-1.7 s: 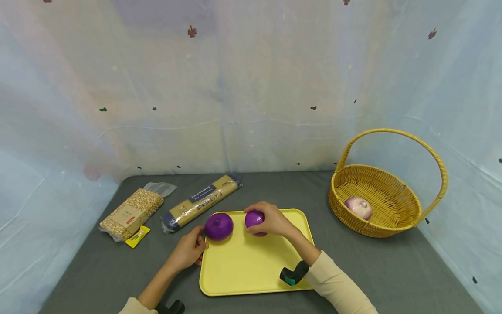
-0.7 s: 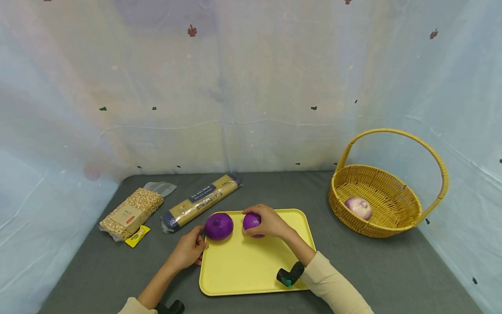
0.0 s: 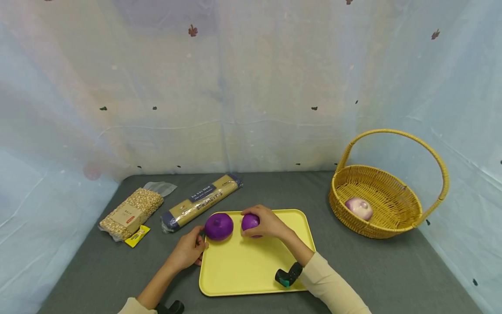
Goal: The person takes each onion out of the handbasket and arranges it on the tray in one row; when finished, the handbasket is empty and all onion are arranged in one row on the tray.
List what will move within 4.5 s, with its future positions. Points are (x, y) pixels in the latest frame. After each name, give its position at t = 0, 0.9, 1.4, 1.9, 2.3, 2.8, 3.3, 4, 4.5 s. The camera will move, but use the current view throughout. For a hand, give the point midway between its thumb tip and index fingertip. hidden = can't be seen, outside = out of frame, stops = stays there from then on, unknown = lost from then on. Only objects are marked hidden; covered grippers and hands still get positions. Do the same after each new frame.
right hand: (238, 225) (238, 224) (245, 209) (259, 198) (267, 195) (284, 187) (309, 181) (337, 180) (353, 178)

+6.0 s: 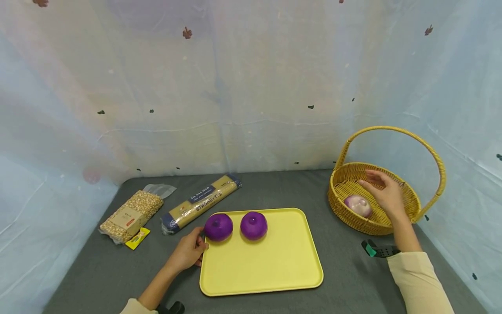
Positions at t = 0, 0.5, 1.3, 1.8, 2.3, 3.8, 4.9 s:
pale pink onion: (358, 206) (358, 206) (358, 206) (358, 206) (356, 205) (358, 198) (343, 182)
right hand: (361, 177) (357, 184) (354, 190) (351, 193) (347, 199) (350, 191) (335, 176)

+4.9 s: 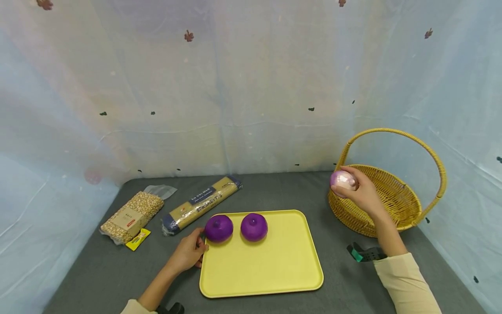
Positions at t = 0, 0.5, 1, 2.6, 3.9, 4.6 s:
pale pink onion: (343, 183) (330, 181) (316, 184) (288, 210) (288, 224) (289, 224)
right hand: (335, 178) (322, 177) (307, 182) (277, 210) (278, 224) (278, 223)

